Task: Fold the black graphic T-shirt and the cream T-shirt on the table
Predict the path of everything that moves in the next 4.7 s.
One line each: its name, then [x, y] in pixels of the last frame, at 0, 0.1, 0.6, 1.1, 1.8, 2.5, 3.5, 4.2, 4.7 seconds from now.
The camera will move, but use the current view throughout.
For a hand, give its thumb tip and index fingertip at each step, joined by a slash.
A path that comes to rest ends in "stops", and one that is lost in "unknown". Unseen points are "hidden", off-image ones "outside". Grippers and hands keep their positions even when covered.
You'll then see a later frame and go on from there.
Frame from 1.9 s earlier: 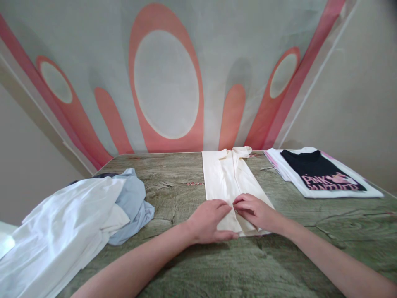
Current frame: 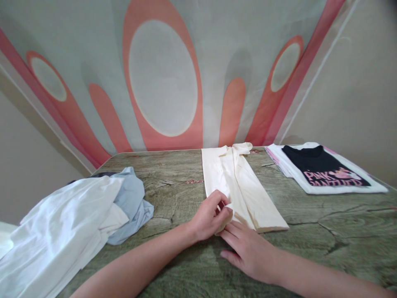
cream T-shirt: [236, 184] [237, 184] [236, 184] [236, 184] [233, 183] [230, 170] stops
left hand: [229, 209]/[229, 208] [228, 208]/[228, 208] [224, 204]/[224, 205] [223, 203]/[222, 204] [232, 213]/[234, 205] [226, 194]/[226, 184] [213, 202]/[215, 201] [209, 204]/[217, 202] [216, 203]/[217, 199]
right hand: [224, 255]/[213, 235] [226, 248]/[216, 236] [223, 239]/[219, 231] [224, 233]/[221, 237] [247, 197]/[241, 189] [239, 181]/[237, 173] [247, 203]/[240, 196] [248, 202]/[240, 196] [245, 200]/[239, 194]

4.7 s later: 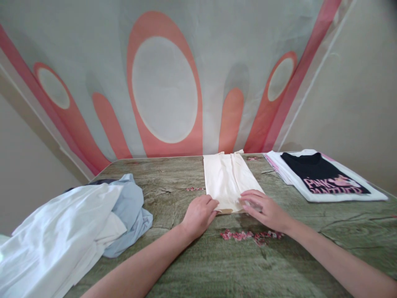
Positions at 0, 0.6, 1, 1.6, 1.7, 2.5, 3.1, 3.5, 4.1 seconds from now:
left hand: [217, 211]/[218, 207] [213, 214]/[218, 208] [209, 213]/[212, 206] [210, 214]/[210, 215] [211, 214]/[211, 215] [214, 219]/[213, 217] [213, 220]/[212, 220] [220, 225]/[225, 226] [215, 208]/[214, 192]
right hand: [246, 208]/[240, 202] [233, 208]/[227, 208] [233, 206]/[228, 204] [236, 212]/[231, 212] [236, 213]/[230, 212] [241, 213]/[235, 214] [241, 217]/[234, 217] [242, 229]/[242, 231] [243, 232]/[239, 234]

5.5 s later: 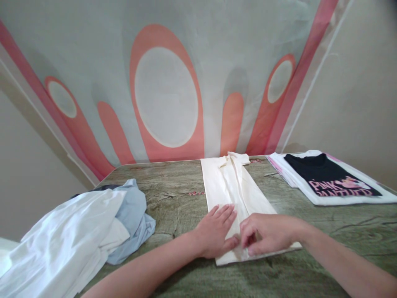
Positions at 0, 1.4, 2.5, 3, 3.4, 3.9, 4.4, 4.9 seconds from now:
cream T-shirt: [238, 197] [240, 200] [236, 200] [232, 206] [232, 208] [231, 203] stops
left hand: [240, 241]/[238, 213] [227, 188]/[222, 176] [219, 183]/[213, 173] [218, 198]/[213, 185] [214, 181]/[209, 173] [207, 165]/[204, 160] [211, 164]/[209, 158] [221, 174]/[219, 166]
right hand: [251, 252]/[244, 253] [226, 238]/[217, 214] [222, 250]/[213, 224] unknown

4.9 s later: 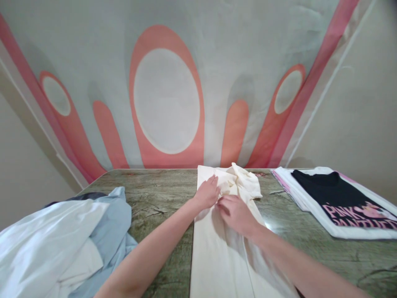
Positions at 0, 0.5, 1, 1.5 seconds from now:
left hand: [221, 188]/[219, 179] [226, 196]/[225, 193] [223, 194]/[223, 192] [223, 195]/[225, 189]
right hand: [222, 207]/[217, 205] [236, 175]/[232, 173] [235, 172]/[232, 169] [236, 174]/[233, 173]

